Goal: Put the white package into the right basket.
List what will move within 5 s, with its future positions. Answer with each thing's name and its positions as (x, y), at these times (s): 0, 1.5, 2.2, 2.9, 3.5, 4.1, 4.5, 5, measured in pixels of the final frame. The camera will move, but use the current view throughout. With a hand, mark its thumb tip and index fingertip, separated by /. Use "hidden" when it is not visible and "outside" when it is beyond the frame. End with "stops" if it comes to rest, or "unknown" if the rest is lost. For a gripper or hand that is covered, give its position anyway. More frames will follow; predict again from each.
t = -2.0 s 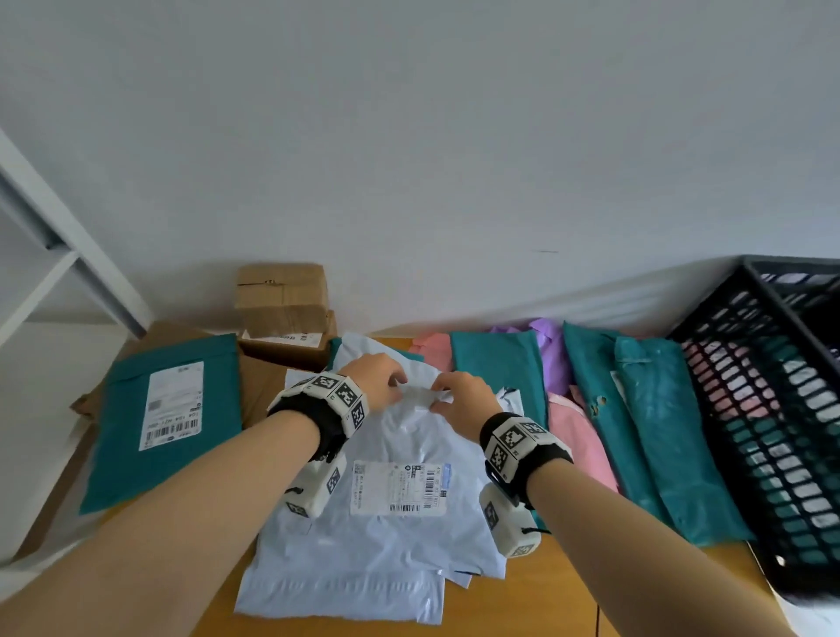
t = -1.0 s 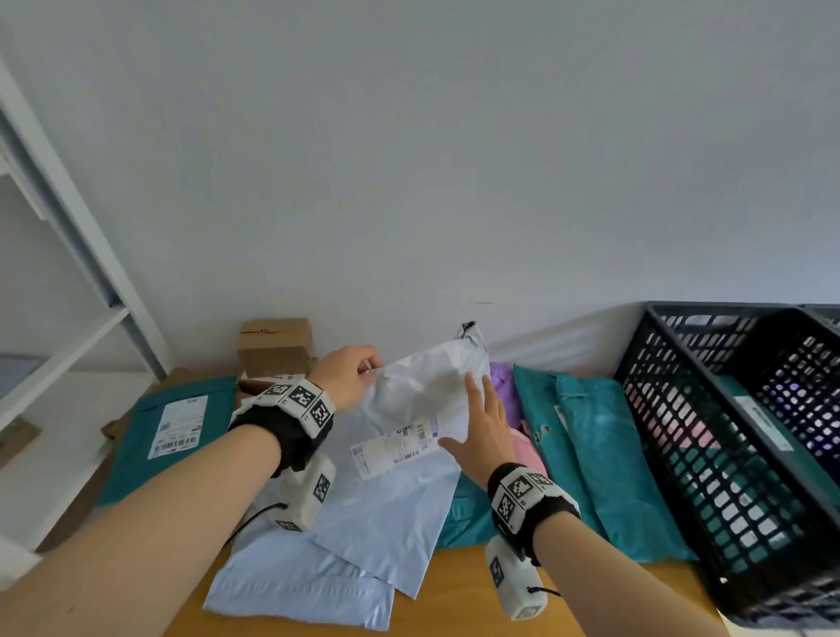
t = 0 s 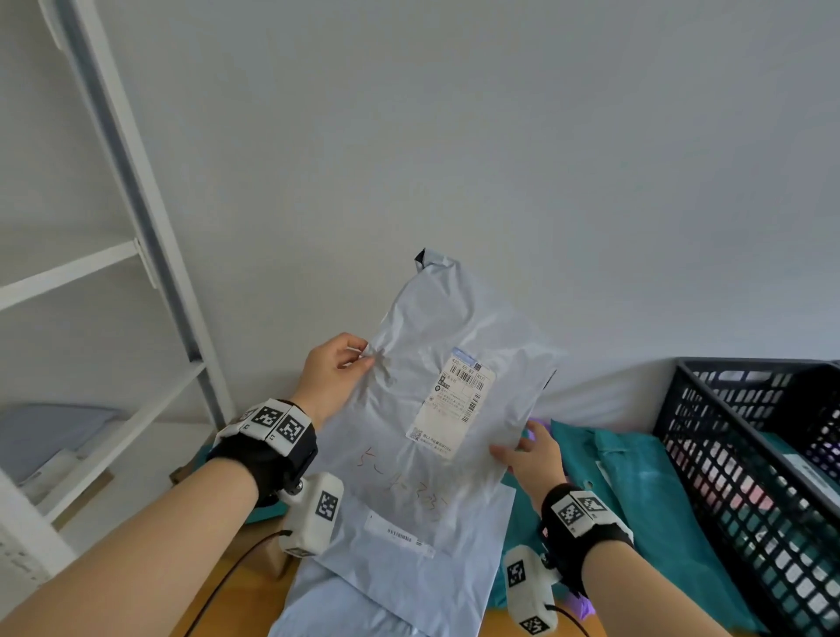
white mailer with red handwriting: (437, 401) (456, 316) (582, 414) outside outside outside outside outside
left hand: (371, 359)/(369, 355) (369, 327)/(370, 301) (492, 385)/(501, 361) outside outside outside outside outside
right hand: (493, 454)/(511, 428) (542, 334)/(546, 290) (686, 478)/(721, 426) outside unknown

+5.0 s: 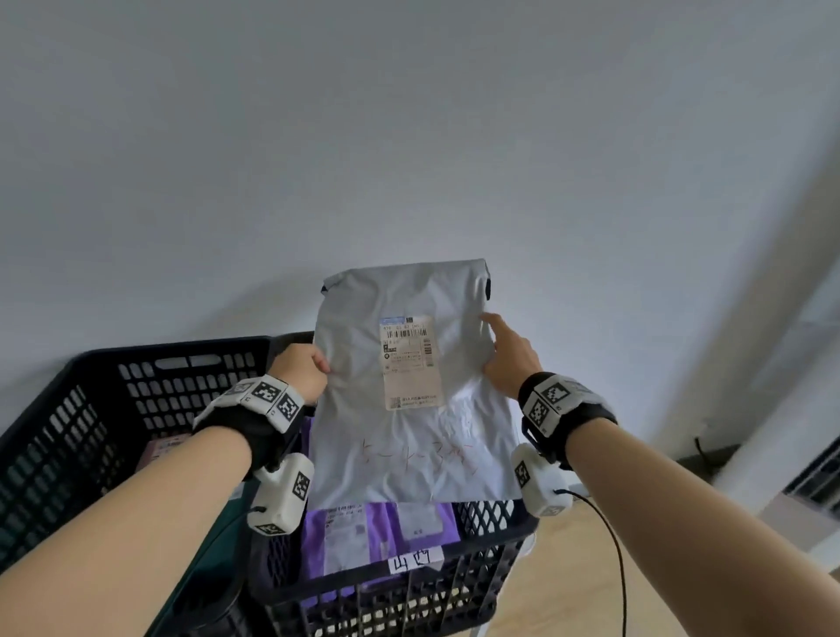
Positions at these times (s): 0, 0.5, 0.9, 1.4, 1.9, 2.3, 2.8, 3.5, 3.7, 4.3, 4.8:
white mailer with red handwriting: (409, 378) (387, 427) (382, 457) (377, 462) (379, 459) (377, 459) (378, 461) (371, 458) (371, 458) (371, 458) hidden
left hand: (310, 374)/(332, 375) (327, 414)/(322, 425) (350, 424)/(335, 441) (361, 462)/(331, 469) (380, 510)/(359, 445) (376, 528)/(358, 446) (372, 535)/(356, 466) (355, 418)/(342, 377) (341, 394)/(324, 356) (161, 434)/(117, 387) outside
right hand: (499, 356)/(477, 315) (441, 399)/(435, 402) (432, 425)/(429, 424) (414, 442)/(416, 445) (385, 473)/(394, 426) (376, 507)/(381, 452) (379, 505)/(381, 450) (377, 411)/(384, 378) (369, 390)/(373, 358) (209, 396)/(209, 357) outside

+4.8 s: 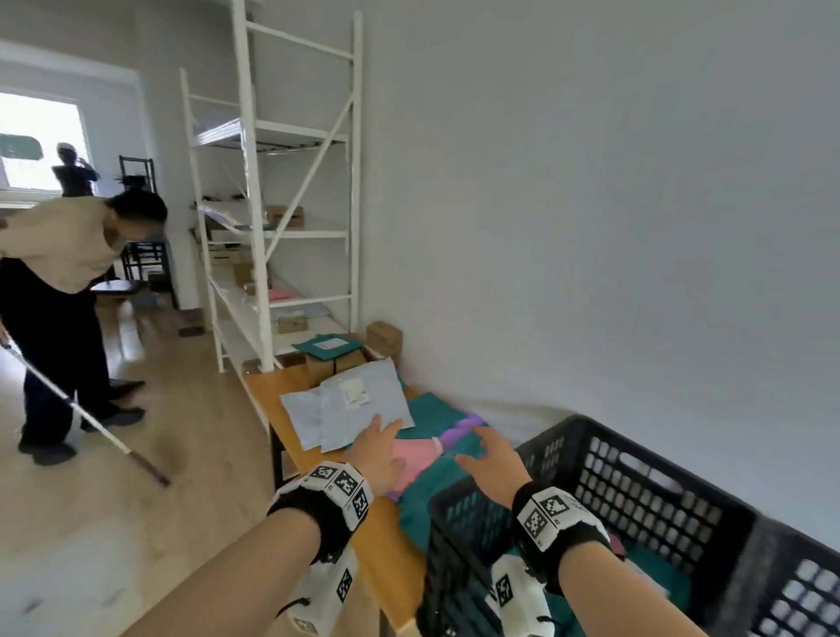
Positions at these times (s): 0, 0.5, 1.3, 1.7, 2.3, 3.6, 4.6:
flat white mailer with blue-marked label: (362, 401) (362, 401) (362, 401) (362, 401) (362, 401) (360, 399) (377, 362)
left hand: (400, 454)/(398, 414) (299, 454)/(305, 433) (307, 428)/(306, 415) (310, 419)/(315, 410) (349, 386)/(362, 377) (389, 366)/(399, 368) (377, 326)/(378, 329)
right hand: (457, 458)/(471, 431) (341, 436)/(363, 422) (351, 423)/(364, 416) (349, 417)/(364, 415) (373, 405)/(390, 400) (395, 377)/(395, 379) (361, 377)/(358, 375)

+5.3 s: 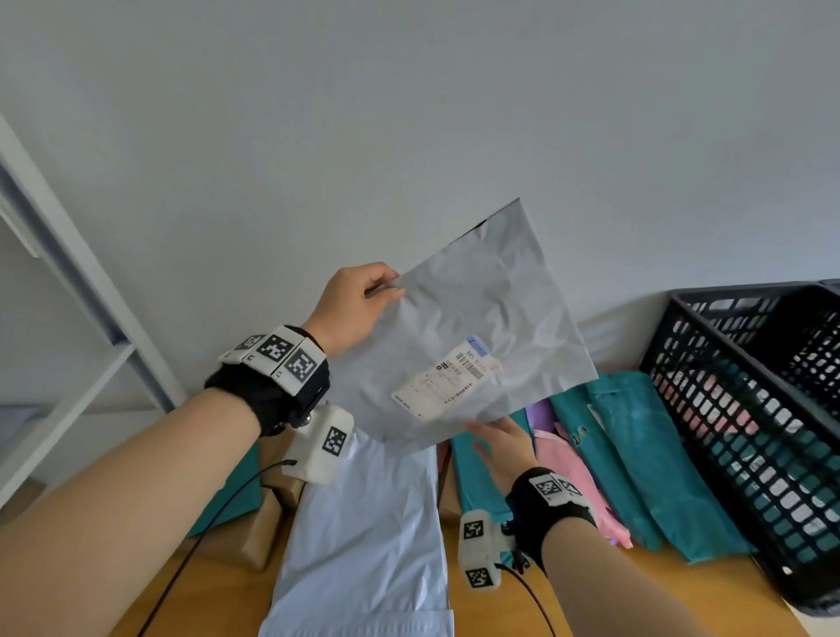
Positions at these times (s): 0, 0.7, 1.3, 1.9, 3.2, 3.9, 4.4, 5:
flat white mailer with blue-marked label: (449, 344) (434, 308) (408, 259) (410, 264) outside outside outside outside
left hand: (399, 290)/(398, 295) (336, 282)/(340, 280) (305, 251)/(296, 216) (313, 256)/(303, 221) outside outside outside outside
right hand: (467, 427)/(473, 414) (500, 350)/(507, 326) (501, 261)/(507, 214) (506, 269)/(513, 222) outside outside outside outside

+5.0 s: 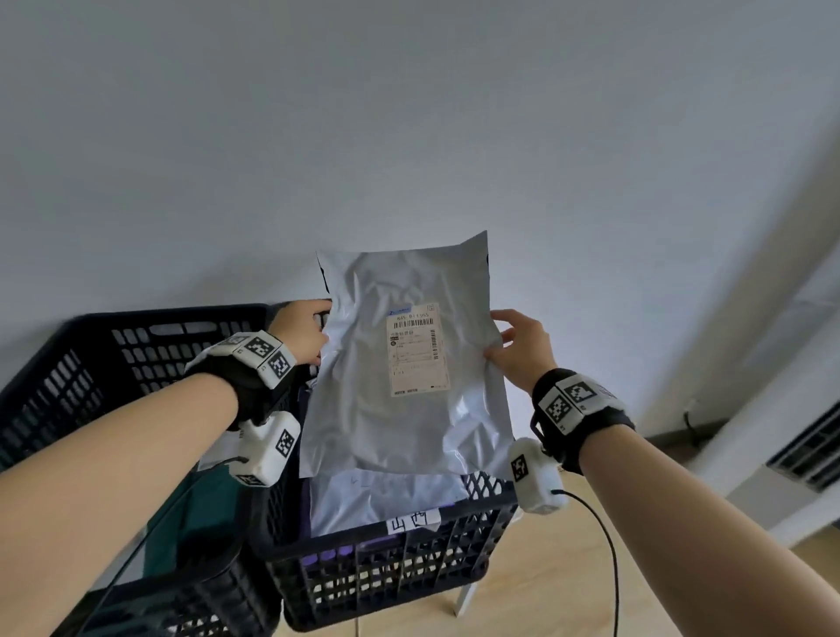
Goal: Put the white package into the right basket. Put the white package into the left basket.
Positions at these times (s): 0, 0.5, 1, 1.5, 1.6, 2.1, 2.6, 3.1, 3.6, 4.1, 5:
flat white mailer with blue-marked label: (407, 360) (391, 395) (383, 430) (377, 426) (378, 425) (374, 427) (374, 433) (368, 444) (368, 444) (368, 444) hidden
left hand: (318, 338)/(342, 325) (321, 366)/(333, 340) (328, 395)/(335, 395) (332, 407)/(326, 387) (345, 411)/(333, 385) (392, 481)/(372, 418) (392, 486)/(373, 421) (376, 459)/(357, 412) (329, 368)/(310, 331) (123, 362)/(107, 329) outside
right hand: (492, 346)/(485, 316) (448, 368)/(444, 354) (420, 403)/(430, 373) (415, 416)/(430, 383) (411, 417)/(427, 380) (371, 457)/(388, 409) (371, 462)/(387, 413) (378, 426)/(392, 394) (343, 359)/(356, 329) (173, 359)/(192, 320) outside

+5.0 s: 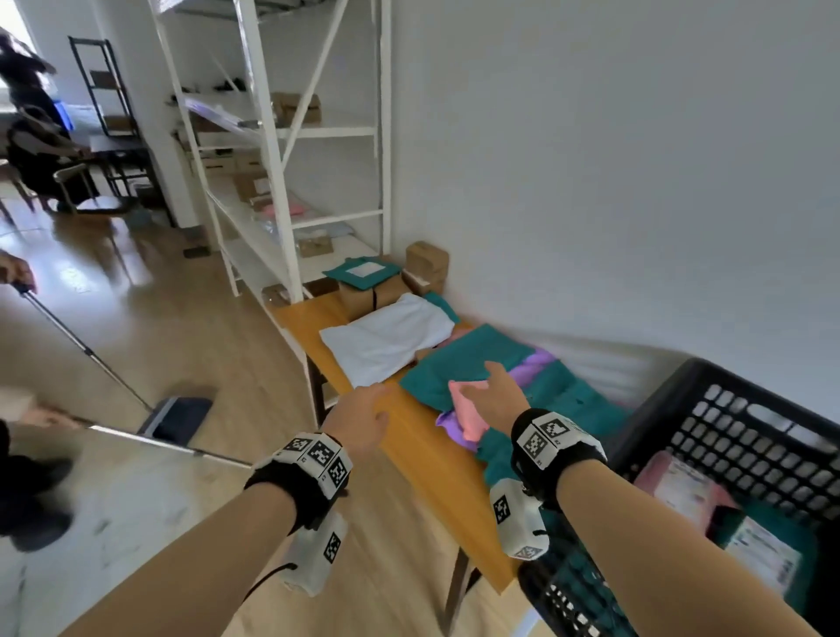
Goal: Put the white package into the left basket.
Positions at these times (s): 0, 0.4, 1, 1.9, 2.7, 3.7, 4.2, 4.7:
long white mailer with yellow-marked label: (386, 336) (386, 336) (386, 336) (386, 336) (384, 331) (389, 311) (402, 341) (422, 317)
left hand: (386, 408)/(391, 384) (347, 394)/(351, 377) (341, 371)/(343, 358) (348, 329)/(352, 321) (359, 313)/(356, 315) (383, 291)/(396, 291) (383, 317)/(396, 325) (424, 269)/(441, 256)
right hand: (459, 384)/(483, 368) (407, 375)/(429, 361) (395, 369)/(410, 361) (381, 340)/(396, 339) (380, 335)/(395, 333) (398, 286)/(421, 290) (422, 319)/(440, 320) (449, 292)/(451, 291)

